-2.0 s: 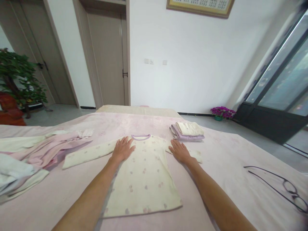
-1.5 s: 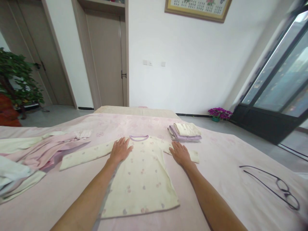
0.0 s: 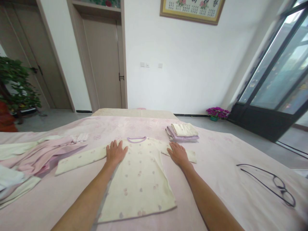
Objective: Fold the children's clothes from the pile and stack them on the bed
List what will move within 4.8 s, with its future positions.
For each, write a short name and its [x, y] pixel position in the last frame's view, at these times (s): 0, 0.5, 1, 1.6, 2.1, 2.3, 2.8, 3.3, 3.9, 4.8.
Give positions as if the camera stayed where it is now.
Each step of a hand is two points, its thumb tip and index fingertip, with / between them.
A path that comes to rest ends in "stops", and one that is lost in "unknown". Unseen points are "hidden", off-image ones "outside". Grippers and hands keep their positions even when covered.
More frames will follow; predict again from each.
left hand: [126, 147]/[121, 142] [126, 147]/[121, 142] [126, 147]/[121, 142] [125, 147]/[121, 142] [125, 147]/[121, 142] [125, 147]/[121, 142] [125, 147]/[121, 142] [118, 152]/[119, 145] [102, 154]/[100, 149] [85, 157]/[82, 154]

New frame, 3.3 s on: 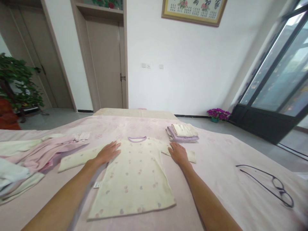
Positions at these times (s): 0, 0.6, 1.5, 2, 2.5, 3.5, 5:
left hand: [119, 151]/[120, 144] [104, 153]/[101, 147] [87, 155]/[84, 152] [92, 155]/[90, 149] [93, 154]/[90, 149] [92, 153]/[87, 149] [81, 155]/[76, 154]

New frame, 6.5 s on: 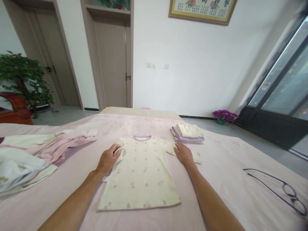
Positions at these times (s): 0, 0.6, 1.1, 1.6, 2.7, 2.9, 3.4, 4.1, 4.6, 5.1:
cream patterned long-sleeve child's shirt: [141, 170] [141, 170] [142, 169] [140, 170] [139, 171] [140, 171] [144, 171] [146, 171] stops
left hand: [121, 150]/[121, 149] [123, 152]/[124, 151] [122, 151]/[123, 152] [120, 151]/[121, 151] [111, 180]/[110, 177] [113, 178]/[115, 172] [133, 160]/[134, 163] [130, 146]/[132, 146] [132, 140]/[133, 141] [133, 139]/[133, 141]
right hand: [176, 148]/[175, 144] [176, 148]/[175, 144] [175, 149]/[175, 144] [148, 156]/[145, 148] [146, 141]/[146, 139] [148, 139]/[147, 137] [148, 139]/[145, 136] [133, 166]/[129, 160] [141, 163]/[135, 157] [140, 166]/[133, 158]

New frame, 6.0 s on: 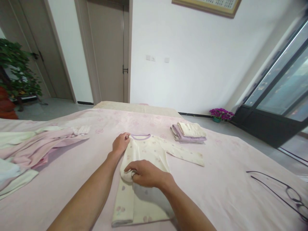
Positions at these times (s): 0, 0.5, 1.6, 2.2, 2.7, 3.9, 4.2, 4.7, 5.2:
right hand: [136, 178]/[124, 174] [139, 179]/[129, 175] [128, 182]/[131, 185] [143, 157]/[140, 150] [140, 156]/[140, 146] [140, 153]/[140, 145] [139, 152]/[139, 145] [141, 146]/[138, 146] [138, 150]/[140, 145]

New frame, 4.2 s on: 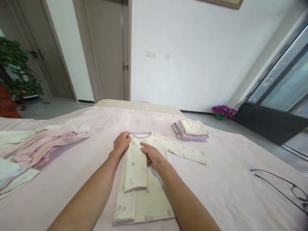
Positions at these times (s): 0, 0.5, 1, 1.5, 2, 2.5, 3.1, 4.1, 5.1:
right hand: [140, 151]/[140, 143] [142, 144]/[140, 144] [139, 148]/[141, 143] [134, 165]/[134, 156] [141, 158]/[140, 148] [135, 162]/[132, 158] stops

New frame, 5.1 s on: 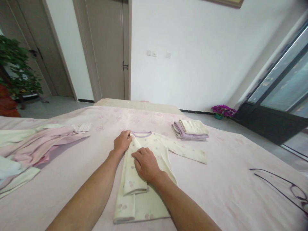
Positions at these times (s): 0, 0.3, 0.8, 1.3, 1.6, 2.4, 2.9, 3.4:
left hand: [130, 136]/[131, 133] [130, 137]/[131, 133] [130, 137]/[131, 133] [130, 136]/[131, 133] [130, 136]/[132, 133] [134, 140]/[137, 138] [133, 150]/[132, 142] [130, 152]/[130, 144]
right hand: [136, 161]/[132, 156] [136, 160]/[132, 156] [136, 160]/[132, 156] [136, 160]/[132, 156] [136, 160]/[133, 156] [133, 165]/[130, 158] [146, 154]/[145, 151] [146, 154]/[144, 155]

